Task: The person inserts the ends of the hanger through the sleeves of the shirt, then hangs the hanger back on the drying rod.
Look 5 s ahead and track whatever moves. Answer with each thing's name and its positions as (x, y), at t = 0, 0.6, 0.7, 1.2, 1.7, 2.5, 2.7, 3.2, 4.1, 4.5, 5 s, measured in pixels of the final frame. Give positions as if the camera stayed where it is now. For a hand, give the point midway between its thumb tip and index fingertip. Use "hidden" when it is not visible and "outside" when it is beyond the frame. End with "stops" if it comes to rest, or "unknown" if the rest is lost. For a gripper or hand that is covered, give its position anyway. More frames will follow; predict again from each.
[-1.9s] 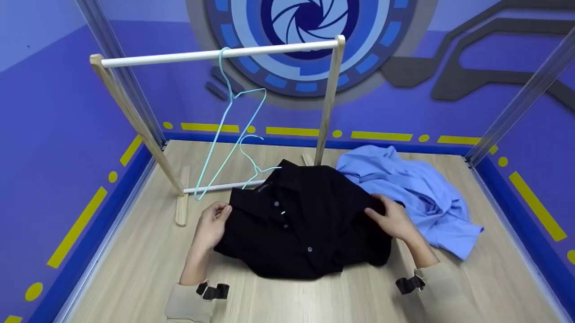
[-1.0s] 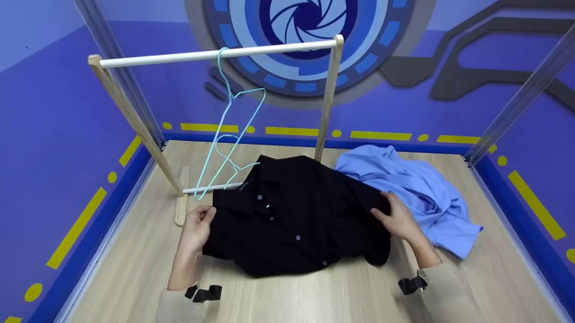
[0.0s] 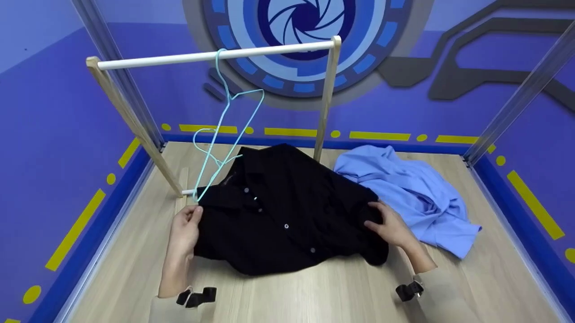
black shirt: (286, 210) (279, 207) (277, 206) (271, 204) (266, 203) (258, 198) (257, 195) (253, 192) (249, 184) (249, 181) (249, 174)
turquoise hanger: (221, 165) (216, 160) (214, 159) (208, 155) (200, 155) (191, 150) (190, 146) (186, 142) (182, 130) (183, 125) (184, 116)
left hand: (206, 211) (201, 210) (200, 209) (196, 208) (188, 208) (182, 204) (180, 202) (175, 197) (172, 192) (173, 189) (173, 182)
right hand: (370, 215) (354, 225) (351, 226) (347, 227) (350, 230) (344, 232) (346, 230) (346, 228) (345, 230) (347, 228) (350, 221)

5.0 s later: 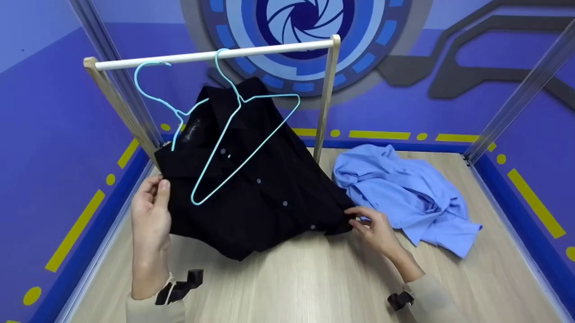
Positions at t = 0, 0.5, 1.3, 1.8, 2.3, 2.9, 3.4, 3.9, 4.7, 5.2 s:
black shirt: (249, 174) (250, 169) (250, 167) (248, 170) (249, 169) (245, 166) (242, 165) (239, 163) (232, 164) (232, 164)
turquoise hanger: (182, 117) (189, 107) (194, 105) (194, 107) (197, 107) stops
left hand: (172, 183) (177, 172) (181, 165) (179, 166) (175, 167) (168, 173) (212, 188) (264, 208) (279, 225) (285, 231)
right hand: (351, 221) (350, 217) (348, 217) (339, 215) (325, 220) (316, 219) (308, 216) (308, 217) (346, 194) (377, 192)

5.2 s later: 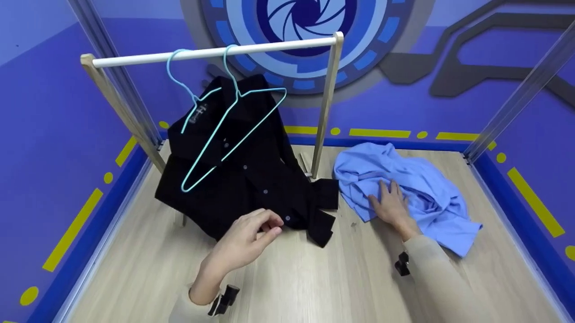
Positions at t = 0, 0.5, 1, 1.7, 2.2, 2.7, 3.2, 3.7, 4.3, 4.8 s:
light blue shirt: (406, 191) (408, 192) (407, 196) (404, 203) (397, 207) (386, 211) (375, 212) (368, 213) (361, 214) (357, 214)
left hand: (286, 231) (298, 237) (311, 250) (311, 252) (310, 251) (311, 249) (308, 245) (302, 240) (294, 234) (293, 226)
right hand: (377, 191) (378, 199) (380, 208) (379, 224) (374, 231) (365, 237) (355, 239) (350, 241) (344, 242) (341, 242)

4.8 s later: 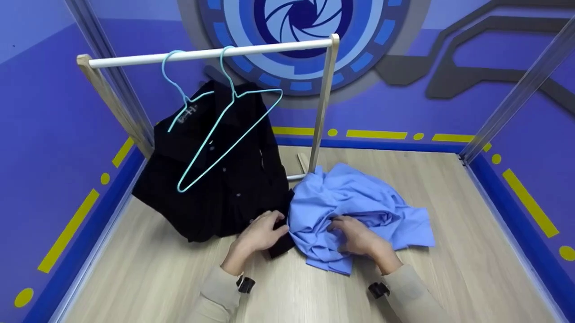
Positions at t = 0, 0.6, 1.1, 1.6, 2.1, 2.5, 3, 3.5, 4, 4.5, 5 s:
left hand: (289, 227) (300, 222) (315, 226) (324, 227) (323, 228) (322, 229) (316, 227) (315, 227) (314, 226) (313, 223) (312, 219)
right hand: (338, 243) (337, 243) (337, 242) (337, 242) (337, 242) (338, 243) (337, 242) (337, 241) (354, 221) (373, 211) (385, 212)

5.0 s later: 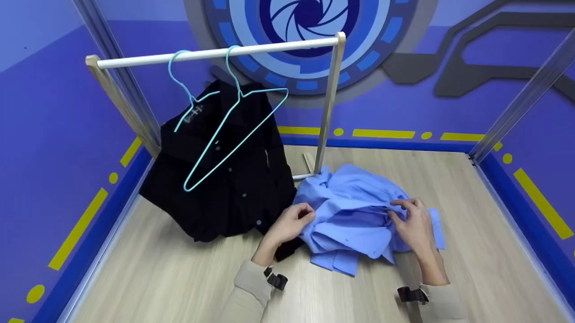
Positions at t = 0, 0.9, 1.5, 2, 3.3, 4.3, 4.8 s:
left hand: (318, 218) (318, 208) (313, 204) (316, 209) (313, 201) (317, 207) (320, 197)
right hand: (392, 212) (393, 210) (403, 205) (397, 206) (384, 218) (398, 208) (396, 208)

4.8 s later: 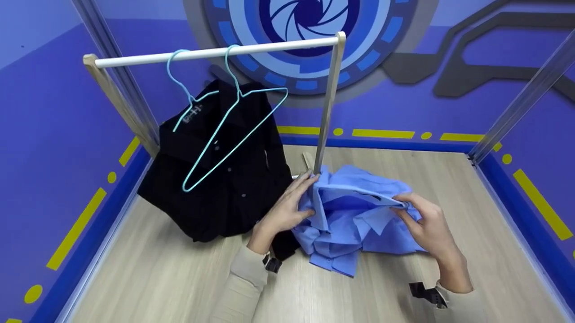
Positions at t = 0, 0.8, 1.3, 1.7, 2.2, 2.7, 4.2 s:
light blue shirt: (358, 217) (353, 217) (350, 216) (348, 216) (344, 218) (342, 219) (338, 221)
left hand: (319, 198) (311, 197) (305, 194) (302, 192) (300, 195) (301, 200) (285, 186)
right hand: (396, 209) (390, 207) (384, 202) (381, 203) (381, 213) (386, 205) (393, 200)

